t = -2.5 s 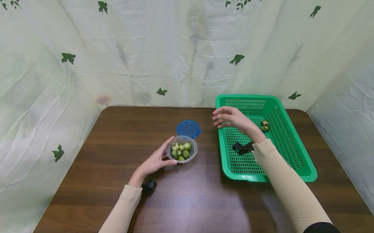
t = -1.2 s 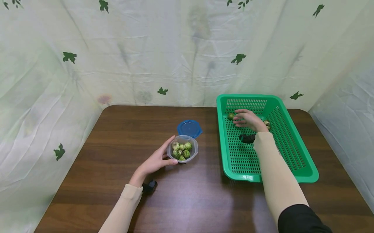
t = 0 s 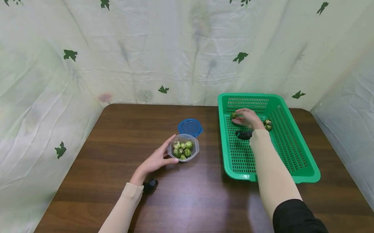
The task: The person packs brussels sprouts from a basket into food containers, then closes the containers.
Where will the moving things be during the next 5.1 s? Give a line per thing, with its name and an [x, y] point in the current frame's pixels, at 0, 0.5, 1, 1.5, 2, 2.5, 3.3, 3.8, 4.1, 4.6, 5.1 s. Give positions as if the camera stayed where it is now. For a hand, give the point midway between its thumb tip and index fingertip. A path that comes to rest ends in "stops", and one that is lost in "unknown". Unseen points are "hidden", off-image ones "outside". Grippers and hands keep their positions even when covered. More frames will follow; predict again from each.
green brussels sprout: [234, 116] [235, 113] [238, 111] [240, 113] [232, 118] [219, 124] [195, 135] [186, 143] [184, 146] [184, 154] [186, 154]
right hand: [231, 113] [232, 110] [234, 109] [237, 110] [230, 115] [216, 122] [192, 132] [182, 140] [180, 144] [180, 151] [181, 142]

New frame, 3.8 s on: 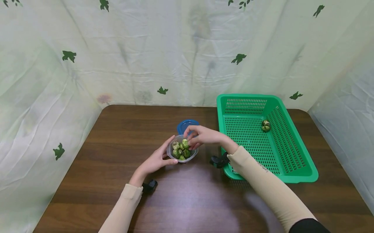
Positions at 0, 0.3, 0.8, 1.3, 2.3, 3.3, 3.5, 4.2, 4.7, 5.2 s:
green brussels sprout: [185, 144] [183, 147] [183, 155] stops
green brussels sprout: [265, 128] [265, 128] [265, 128] [265, 128] [265, 128] [265, 128] [265, 128] [265, 128] [266, 128] [257, 130]
right hand: [181, 140] [179, 145] [179, 152] [181, 143] [209, 123] [249, 116] [254, 118] [260, 121] [257, 122] [251, 126]

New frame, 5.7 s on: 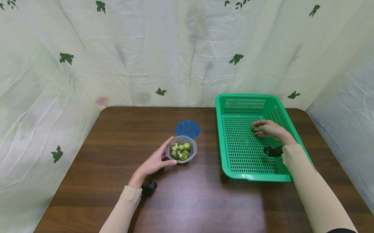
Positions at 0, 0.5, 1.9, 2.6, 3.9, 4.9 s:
green brussels sprout: [254, 129] [257, 125] [238, 120] [220, 123] [190, 140] [189, 151]
right hand: [249, 126] [249, 123] [232, 119] [215, 123] [185, 140] [183, 144]

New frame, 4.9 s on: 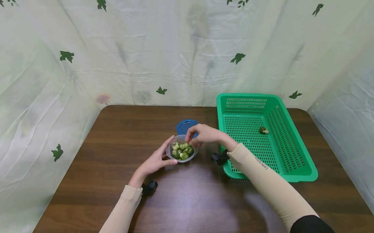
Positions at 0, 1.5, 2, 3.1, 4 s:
right hand: [184, 143] [238, 119] [253, 120] [257, 126] [255, 126]

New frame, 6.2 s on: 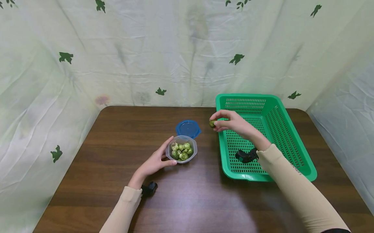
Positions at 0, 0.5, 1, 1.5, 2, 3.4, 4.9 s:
dark green brussels sprout: [213, 124] [198, 130] [188, 138] [182, 147] [182, 148] hidden hidden
right hand: [207, 122] [192, 128] [182, 136] [175, 144] [176, 141] [188, 116] [188, 123]

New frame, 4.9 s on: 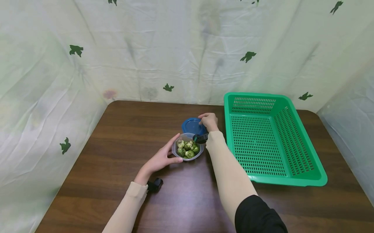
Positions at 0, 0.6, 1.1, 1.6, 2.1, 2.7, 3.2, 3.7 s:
blue plastic lid: [194, 127] [192, 128] [184, 130] [186, 131] [188, 131] [187, 131] [190, 130] [193, 119]
right hand: [194, 121] [193, 122] [189, 121] [187, 125] [188, 125] [186, 126] [187, 121] [192, 109]

